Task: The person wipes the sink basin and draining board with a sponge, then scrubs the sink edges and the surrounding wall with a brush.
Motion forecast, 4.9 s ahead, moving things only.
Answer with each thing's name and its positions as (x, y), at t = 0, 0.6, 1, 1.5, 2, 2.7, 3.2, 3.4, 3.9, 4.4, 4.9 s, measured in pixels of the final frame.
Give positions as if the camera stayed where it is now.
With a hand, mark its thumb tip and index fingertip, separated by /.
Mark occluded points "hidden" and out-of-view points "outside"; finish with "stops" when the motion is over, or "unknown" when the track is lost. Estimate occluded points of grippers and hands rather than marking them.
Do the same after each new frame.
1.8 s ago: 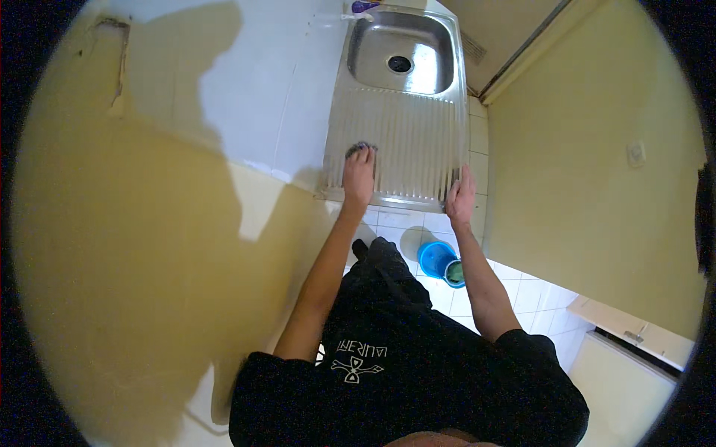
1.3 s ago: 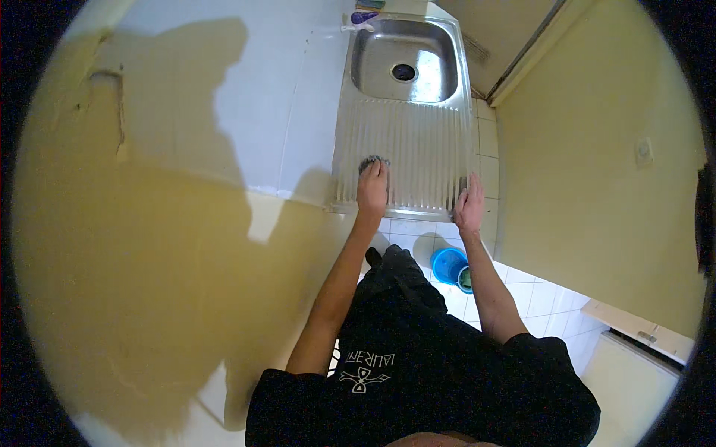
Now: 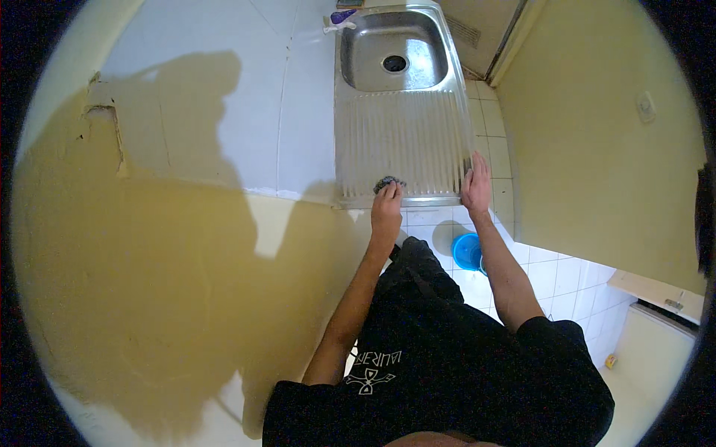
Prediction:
grey steel wool scourer: (389, 184) (382, 106) (388, 119) (400, 180) (395, 114) (399, 156) (406, 183) (406, 159) (398, 94) (411, 141) (413, 161)
left hand: (396, 200)/(398, 186) (392, 110)/(389, 106) (396, 130)/(396, 117) (407, 197)/(409, 180) (403, 123)/(404, 112) (403, 173)/(409, 157) (411, 207)/(417, 184) (415, 173)/(416, 159) (408, 102)/(408, 95) (417, 157)/(419, 143) (419, 175)/(420, 160)

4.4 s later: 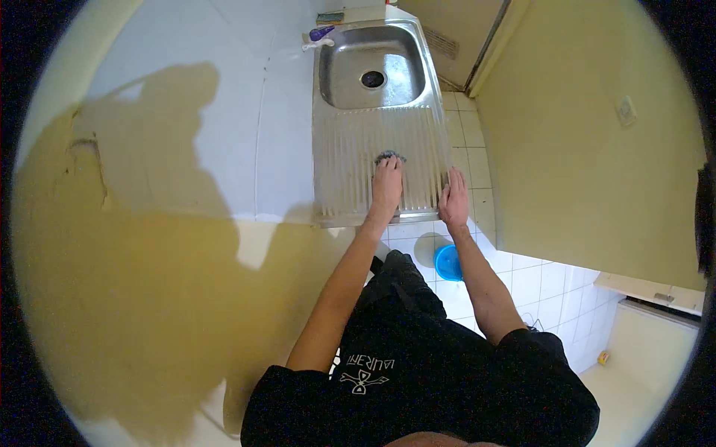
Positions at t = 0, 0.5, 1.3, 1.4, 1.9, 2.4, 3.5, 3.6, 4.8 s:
grey steel wool scourer: (388, 158) (391, 177) (388, 134) (388, 153) (381, 159) (397, 201) (399, 161) (400, 167) (392, 109)
left hand: (395, 173)/(397, 160) (398, 192)/(398, 177) (395, 146)/(394, 139) (395, 166)/(395, 157) (396, 174)/(395, 170) (406, 215)/(404, 200) (408, 175)/(408, 166) (409, 183)/(409, 174) (399, 120)/(398, 118)

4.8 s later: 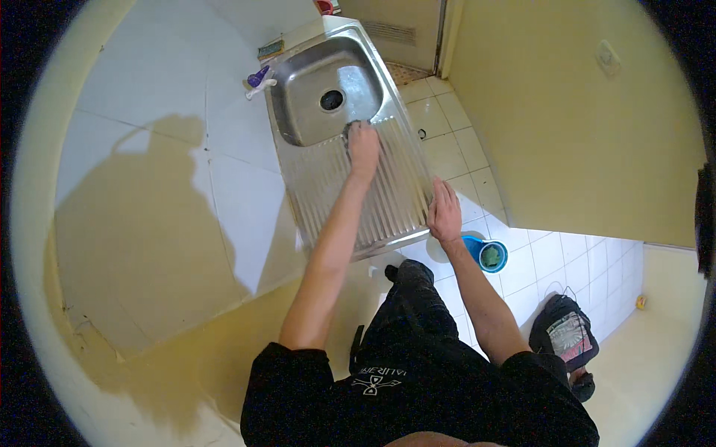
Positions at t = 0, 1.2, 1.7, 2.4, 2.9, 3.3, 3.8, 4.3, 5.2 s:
grey steel wool scourer: (356, 129) (392, 179) (402, 161) (328, 96) (279, 55) (306, 91) (293, 92) stops
left hand: (366, 137)/(364, 135) (407, 194)/(405, 183) (411, 179)/(414, 160) (326, 98)/(330, 91) (282, 54)/(284, 48) (301, 83)/(303, 79) (282, 84)/(287, 87) (293, 81)/(294, 83) (294, 84)/(284, 77)

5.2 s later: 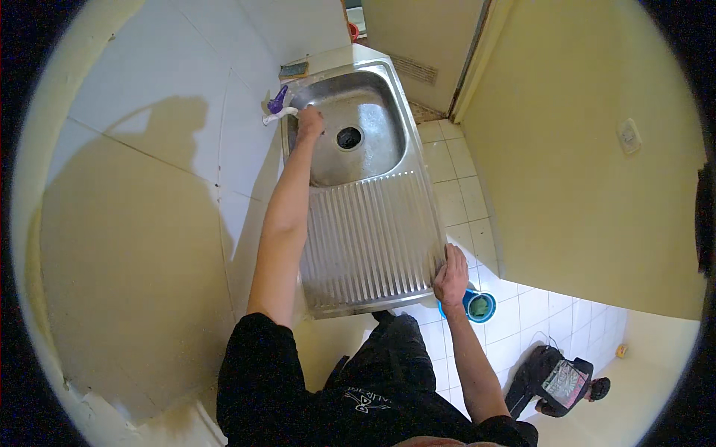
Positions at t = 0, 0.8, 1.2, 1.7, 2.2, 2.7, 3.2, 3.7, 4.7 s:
grey steel wool scourer: (318, 121) (342, 140) (356, 152) (363, 128) (389, 158) (331, 155) (344, 247) (354, 261) (356, 264)
left hand: (320, 114)/(310, 104) (313, 111)/(301, 90) (357, 148)/(361, 139) (363, 136)/(366, 132) (387, 150)/(388, 147) (337, 162)/(335, 154) (359, 263)/(354, 249) (365, 272)/(352, 256) (367, 272)/(353, 261)
right hand: (447, 266)/(450, 244) (447, 265)/(454, 243) (447, 263)/(454, 243) (443, 263)/(451, 241) (449, 265)/(455, 244) (449, 260)/(454, 241) (452, 251)/(455, 235) (449, 252)/(453, 235) (445, 256)/(450, 238)

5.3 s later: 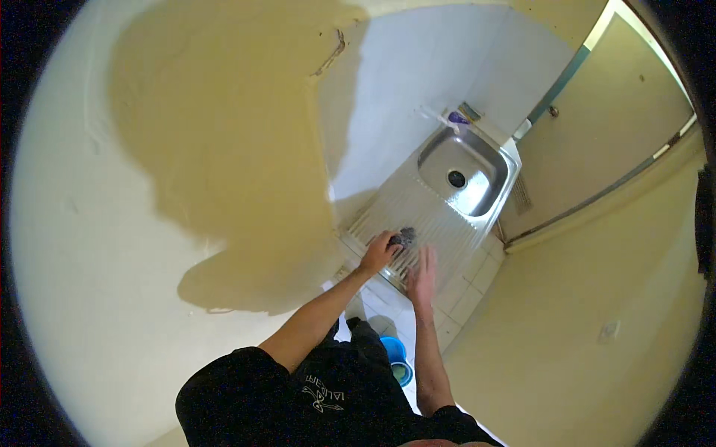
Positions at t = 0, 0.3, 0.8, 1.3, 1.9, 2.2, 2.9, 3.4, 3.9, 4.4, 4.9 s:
grey steel wool scourer: (404, 238) (411, 239) (426, 182) (409, 92) (406, 104) (371, 130) (391, 119) (377, 104) (354, 144) (354, 150) (349, 144)
right hand: (417, 265)/(427, 249) (416, 246)/(421, 233) (426, 184)/(435, 174) (397, 89)/(412, 74) (406, 108)/(416, 87) (374, 142)/(377, 117) (393, 125)/(399, 102) (376, 114)/(380, 86) (355, 161)/(350, 139) (353, 167)/(347, 145) (346, 170)/(336, 150)

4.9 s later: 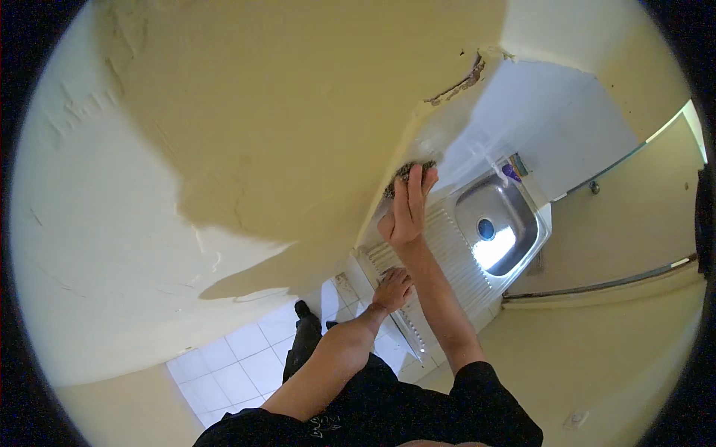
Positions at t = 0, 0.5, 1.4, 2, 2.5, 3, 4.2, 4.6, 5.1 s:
grey steel wool scourer: (407, 178) (390, 187) (438, 171) (416, 191) (415, 184) (415, 180) (407, 183) stops
right hand: (394, 204)/(392, 180) (381, 212)/(377, 191) (415, 166)/(445, 157) (397, 200)/(410, 195) (397, 190)/(399, 191) (393, 185)/(402, 186) (389, 193)/(389, 197) (385, 196)/(388, 196) (383, 198)/(388, 194)

